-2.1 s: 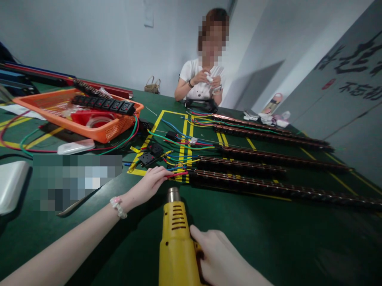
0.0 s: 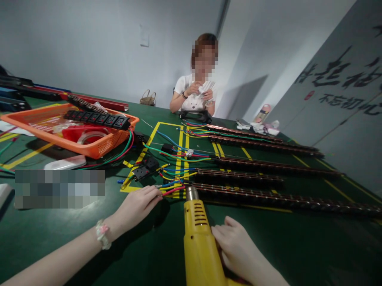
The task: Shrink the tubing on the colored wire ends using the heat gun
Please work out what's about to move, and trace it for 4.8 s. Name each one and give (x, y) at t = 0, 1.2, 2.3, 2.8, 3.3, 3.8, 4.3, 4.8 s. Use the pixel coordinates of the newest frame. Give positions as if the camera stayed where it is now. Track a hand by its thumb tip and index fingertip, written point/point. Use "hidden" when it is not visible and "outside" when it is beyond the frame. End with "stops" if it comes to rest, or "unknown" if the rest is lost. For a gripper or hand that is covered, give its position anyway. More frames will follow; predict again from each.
yellow heat gun: (201, 245) (175, 232) hidden (174, 239) (171, 233) (170, 232) (179, 230) (198, 230)
red, yellow and blue wire ends: (173, 188) (174, 181) (173, 183) (174, 182) (173, 181) (173, 183) (173, 181) (171, 185)
left hand: (160, 197)/(161, 198) (161, 182)/(154, 194) (161, 188)/(159, 192) (160, 185)/(161, 191) (161, 184)/(163, 190) stops
right hand: (219, 242)/(211, 241) (193, 235)/(190, 233) unknown

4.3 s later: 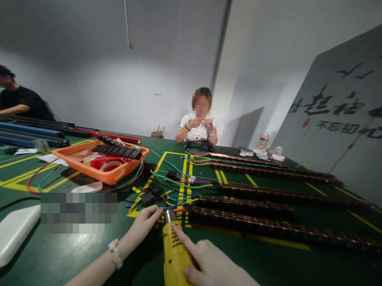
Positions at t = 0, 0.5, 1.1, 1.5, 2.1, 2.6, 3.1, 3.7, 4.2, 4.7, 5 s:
yellow heat gun: (178, 257) (198, 259) (200, 261) (173, 260) (172, 257) (199, 257) (197, 254) (169, 255) (185, 252) (197, 252) (184, 255)
right hand: (181, 272)/(176, 227) (203, 266)/(196, 227) (206, 258)/(198, 224) (180, 266)/(175, 227) (179, 269)/(173, 227) (207, 258)/(201, 226) (205, 254)/(198, 236) (175, 263)/(170, 249) (192, 252)/(186, 232) (205, 251)/(199, 232) (190, 254)/(185, 235)

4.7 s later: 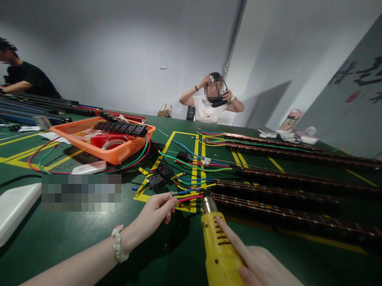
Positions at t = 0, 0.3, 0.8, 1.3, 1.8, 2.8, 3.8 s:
yellow heat gun: (221, 253) (204, 254) (189, 256) (221, 257) (216, 258) (207, 260) (188, 262)
right hand: (237, 259)/(220, 225) (214, 258)/(203, 227) (199, 270)/(188, 231) (235, 263)/(224, 225) (228, 261)/(218, 223) (219, 262)/(210, 225) (200, 269)/(188, 225)

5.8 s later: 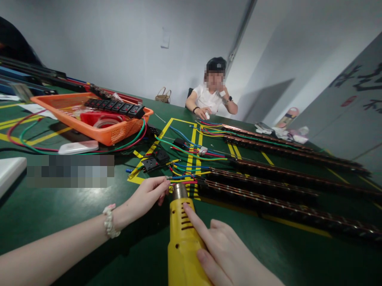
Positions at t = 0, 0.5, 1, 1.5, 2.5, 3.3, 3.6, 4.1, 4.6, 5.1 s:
yellow heat gun: (186, 243) (209, 243) (202, 243) (178, 248) (212, 244) (185, 254) (179, 256) (180, 262) (195, 264) (209, 256)
right hand: (197, 248)/(185, 206) (221, 238)/(210, 202) (215, 238)/(205, 202) (190, 245)/(180, 204) (229, 240)/(218, 204) (198, 242)/(185, 204) (190, 243)/(179, 204) (189, 248)/(181, 205) (204, 240)/(194, 203) (219, 237)/(209, 202)

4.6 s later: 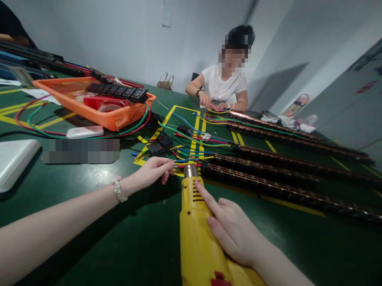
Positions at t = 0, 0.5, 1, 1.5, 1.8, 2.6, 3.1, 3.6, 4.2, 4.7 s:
yellow heat gun: (199, 230) (211, 226) (209, 225) (183, 225) (182, 224) (212, 225) (218, 227) (240, 251) (248, 264) (243, 260)
red, yellow and blue wire ends: (186, 164) (186, 163) (186, 162) (187, 163) (187, 163) (187, 164) (186, 164) (193, 164) (210, 173) (206, 174)
left hand: (176, 163)/(172, 175) (176, 163)/(171, 175) (177, 162)/(171, 175) (176, 162)/(171, 174) (176, 162)/(171, 174) (175, 169)/(167, 178) (173, 170)/(167, 170) (188, 165)/(184, 163) (205, 175)/(202, 169) (203, 181)/(197, 168)
right hand: (207, 213)/(198, 182) (221, 211)/(213, 181) (219, 210)/(210, 181) (190, 215)/(182, 182) (191, 218)/(183, 183) (221, 213)/(212, 183) (228, 216)/(219, 185) (250, 238)/(237, 202) (257, 244)/(242, 206) (253, 228)/(247, 240)

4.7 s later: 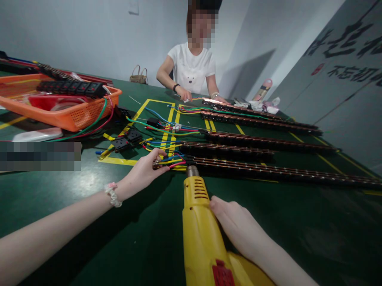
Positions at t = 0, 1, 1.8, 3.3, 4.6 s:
yellow heat gun: (202, 228) (203, 227) (186, 209) (186, 203) (184, 203)
red, yellow and blue wire ends: (173, 161) (171, 160) (170, 155) (168, 151) (168, 152)
left hand: (169, 167)/(165, 156) (154, 160)/(162, 158) (160, 152)/(160, 151) (158, 148)/(153, 157) (158, 148)/(152, 158)
right hand: (209, 199)/(209, 211) (222, 209)/(209, 190) (203, 193)/(186, 165) (202, 192)/(186, 166) (197, 192)/(183, 168)

